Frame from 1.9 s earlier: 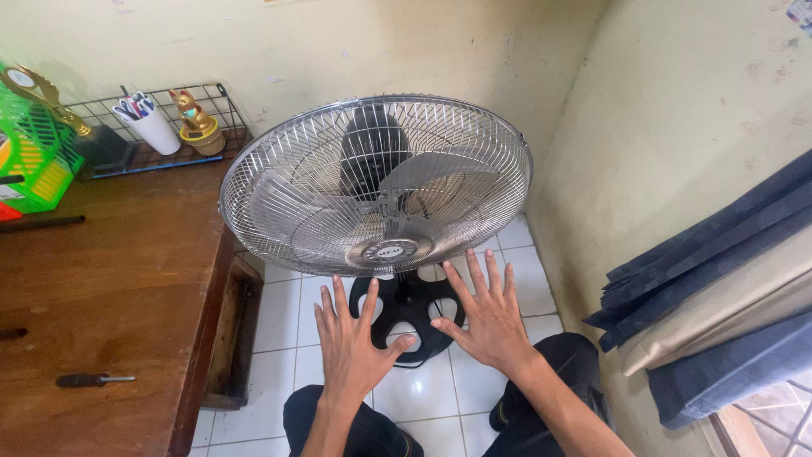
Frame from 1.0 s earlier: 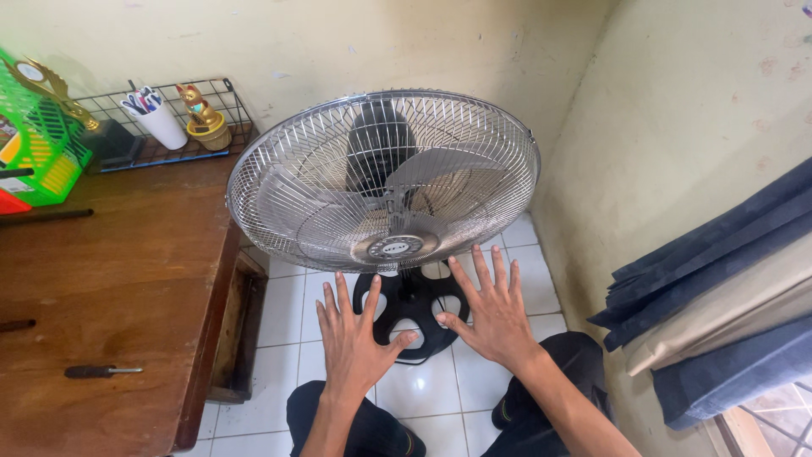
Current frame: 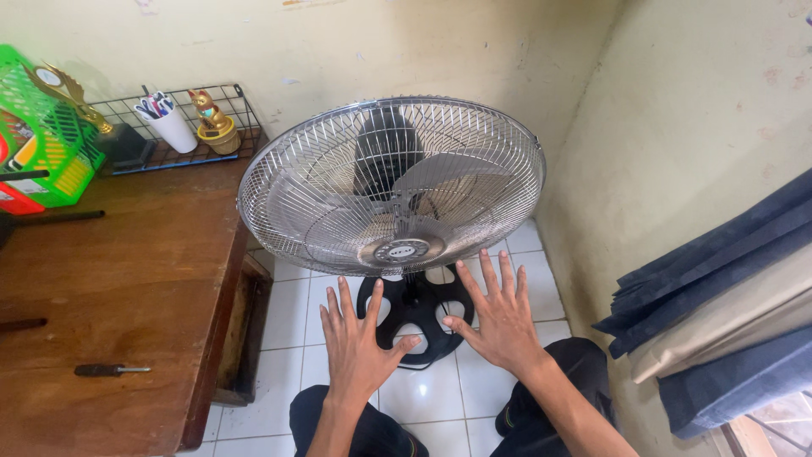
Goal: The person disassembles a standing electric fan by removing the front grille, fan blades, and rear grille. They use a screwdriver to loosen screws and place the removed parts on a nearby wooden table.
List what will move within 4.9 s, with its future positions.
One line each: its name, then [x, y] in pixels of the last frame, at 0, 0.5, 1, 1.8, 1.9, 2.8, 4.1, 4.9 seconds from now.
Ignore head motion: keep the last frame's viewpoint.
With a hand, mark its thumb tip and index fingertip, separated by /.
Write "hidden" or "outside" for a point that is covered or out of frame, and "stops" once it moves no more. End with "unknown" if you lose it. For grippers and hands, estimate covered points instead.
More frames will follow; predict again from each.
left hand: [422, 342]/[380, 283] [421, 343]/[379, 284] [421, 343]/[378, 284] [411, 345]/[368, 289] [410, 346]/[367, 292] [396, 273]/[361, 233] [508, 217]/[534, 121] [530, 180]/[517, 102]
right hand: [443, 322]/[461, 262] [441, 324]/[458, 264] [440, 324]/[457, 264] [445, 323]/[463, 266] [447, 322]/[465, 263] [487, 255]/[499, 222] [518, 188]/[560, 147] [550, 154]/[557, 141]

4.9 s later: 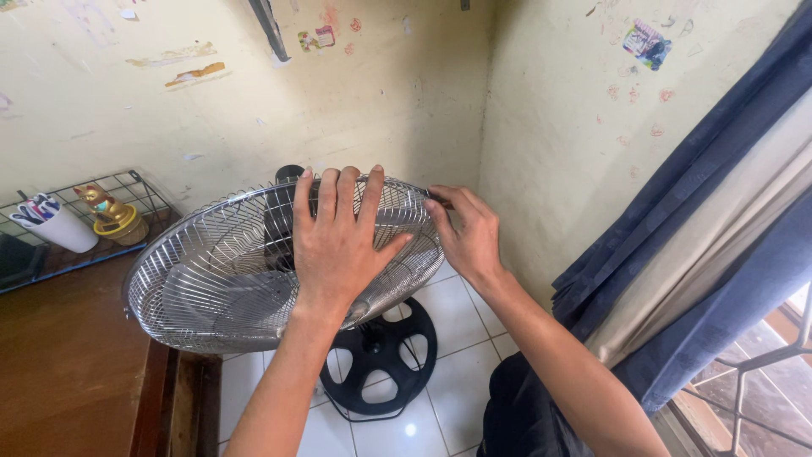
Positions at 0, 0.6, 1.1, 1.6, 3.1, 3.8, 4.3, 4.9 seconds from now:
left hand: [412, 233]/[375, 170] [414, 223]/[371, 178] [416, 218]/[369, 177] [416, 215]/[367, 182] [402, 298]/[381, 268] [390, 306]/[423, 286] [381, 309]/[417, 273] [381, 307]/[419, 275]
right hand: [429, 202]/[433, 189] [425, 204]/[427, 191] [437, 194]/[435, 185] [442, 194]/[431, 190] [411, 285]/[444, 240] [446, 263]/[442, 252] [437, 265]/[431, 252] [436, 264]/[432, 255]

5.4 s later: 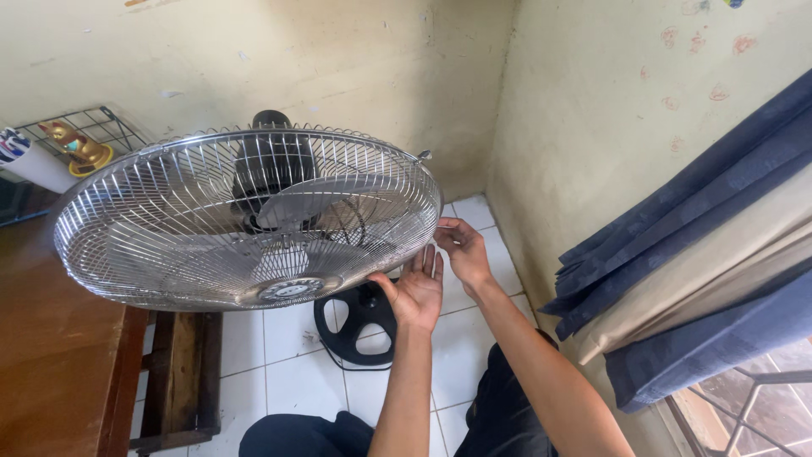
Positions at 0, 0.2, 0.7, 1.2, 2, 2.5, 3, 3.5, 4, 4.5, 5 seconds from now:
round chrome front fan grille: [251, 230] [253, 231] [249, 231] [253, 230] [262, 250] [262, 250] [262, 250] [261, 253] [275, 239] [279, 237] [285, 241]
left hand: [368, 281]/[418, 245] [351, 293]/[393, 255] [347, 293]/[396, 258] [349, 293]/[398, 255] [307, 321]/[262, 340] [240, 278]/[109, 241] [197, 299]/[48, 276] [206, 301]/[75, 282] [93, 319]/[96, 301] [90, 305]/[97, 296] [83, 303]/[102, 317]
right hand: [438, 234]/[437, 224] [443, 231]/[436, 222] [440, 235]/[428, 234] [441, 234]/[429, 235] [418, 243]/[449, 204] [304, 257]/[284, 195] [291, 249]/[267, 197] [110, 299]/[52, 255] [114, 298]/[57, 258] [107, 299]/[53, 265] [117, 297]/[63, 265]

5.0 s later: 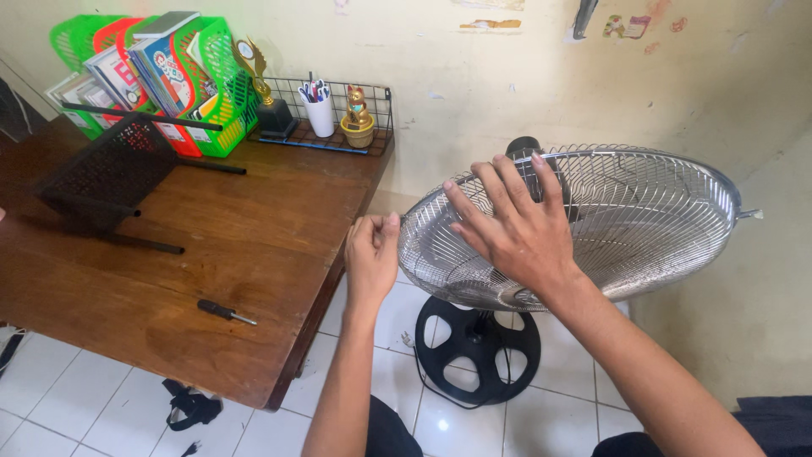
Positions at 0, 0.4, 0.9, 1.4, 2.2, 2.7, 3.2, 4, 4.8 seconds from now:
round chrome front fan grille: [567, 235] [564, 235] [568, 237] [563, 238] [568, 233] [573, 230] [571, 232] [566, 232] [535, 230]
left hand: [396, 216]/[390, 232] [396, 210]/[398, 229] [398, 206]/[400, 229] [404, 237]/[390, 229] [411, 289]/[420, 279] [419, 286]/[427, 276] [406, 280]/[418, 275] [412, 275]/[418, 275] [412, 258]/[384, 249]
right hand: [454, 222]/[450, 182] [451, 222]/[447, 183] [451, 223]/[447, 185] [449, 225]/[445, 185] [481, 281]/[467, 260] [476, 285]/[465, 264] [481, 288]/[467, 265] [480, 289]/[467, 267] [516, 306]/[516, 278]

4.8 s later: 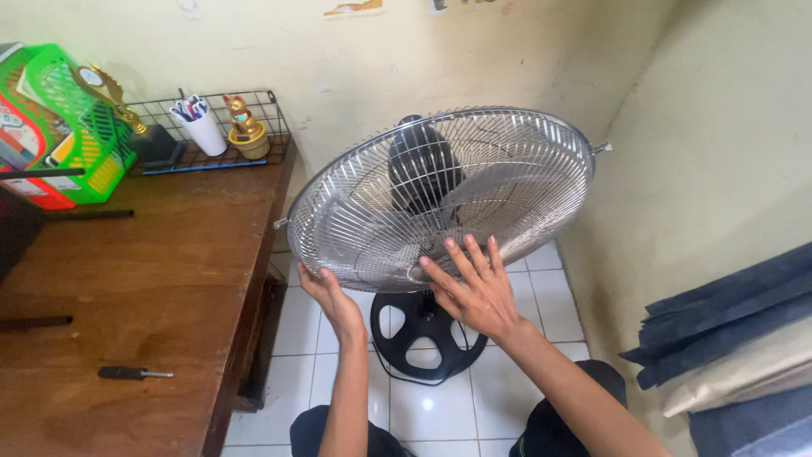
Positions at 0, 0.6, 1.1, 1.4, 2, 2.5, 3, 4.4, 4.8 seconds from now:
round chrome front fan grille: [439, 209] [428, 211] [432, 212] [442, 215] [457, 228] [446, 240] [442, 247] [84, 371] [69, 366]
left hand: [322, 268]/[298, 264] [322, 269]/[299, 261] [324, 273]/[299, 265] [336, 285]/[299, 263] [333, 315]/[292, 283] [317, 335]/[285, 303] [297, 338]/[279, 315] outside/[180, 408] outside
right hand: [433, 287]/[423, 262] [547, 249]/[584, 224] [573, 225]/[563, 212] [571, 229]/[581, 209] [600, 257]/[617, 231] [607, 287]/[624, 253] [604, 291]/[605, 263] [307, 434]/[275, 422] [239, 423]/[224, 417]

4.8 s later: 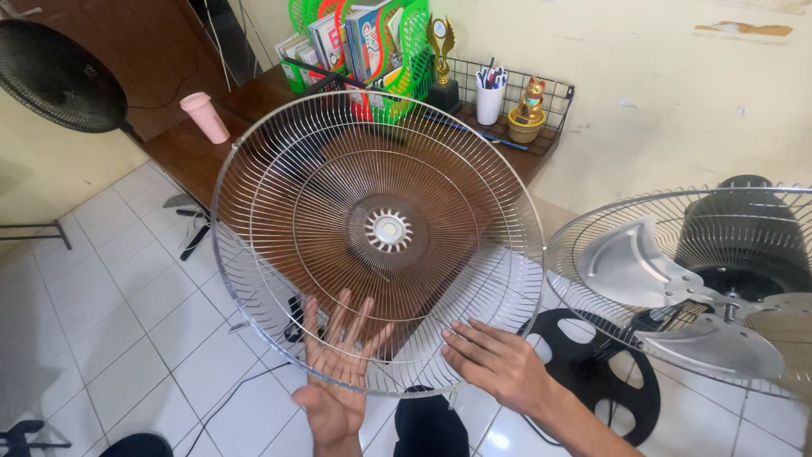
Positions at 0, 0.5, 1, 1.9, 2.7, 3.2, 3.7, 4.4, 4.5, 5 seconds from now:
round chrome front fan grille: [383, 236] [390, 233] [401, 228] [411, 205] [360, 177] [341, 170] [335, 169] [324, 167] [320, 166] [317, 163]
black plastic basket rack with legs: [317, 124] [317, 124] [317, 124] [317, 124] [317, 124] [317, 124] [287, 108] [278, 109] stops
left hand: [298, 389]/[311, 294] [368, 356]/[332, 297] [374, 330]/[344, 286] [391, 274]/[368, 254] [353, 239]/[338, 230] [321, 223]/[311, 221] [298, 222]/[297, 218] [307, 224]/[296, 220] [303, 224]/[292, 221] [295, 220]/[284, 217]
right hand: [455, 361]/[448, 348] [476, 335]/[453, 315] [476, 316]/[517, 272] [476, 246]/[501, 216] [425, 198]/[433, 184] [402, 203]/[421, 181] [383, 209]/[397, 190] [382, 205]/[402, 182] [379, 206]/[398, 181] [373, 206]/[392, 180]

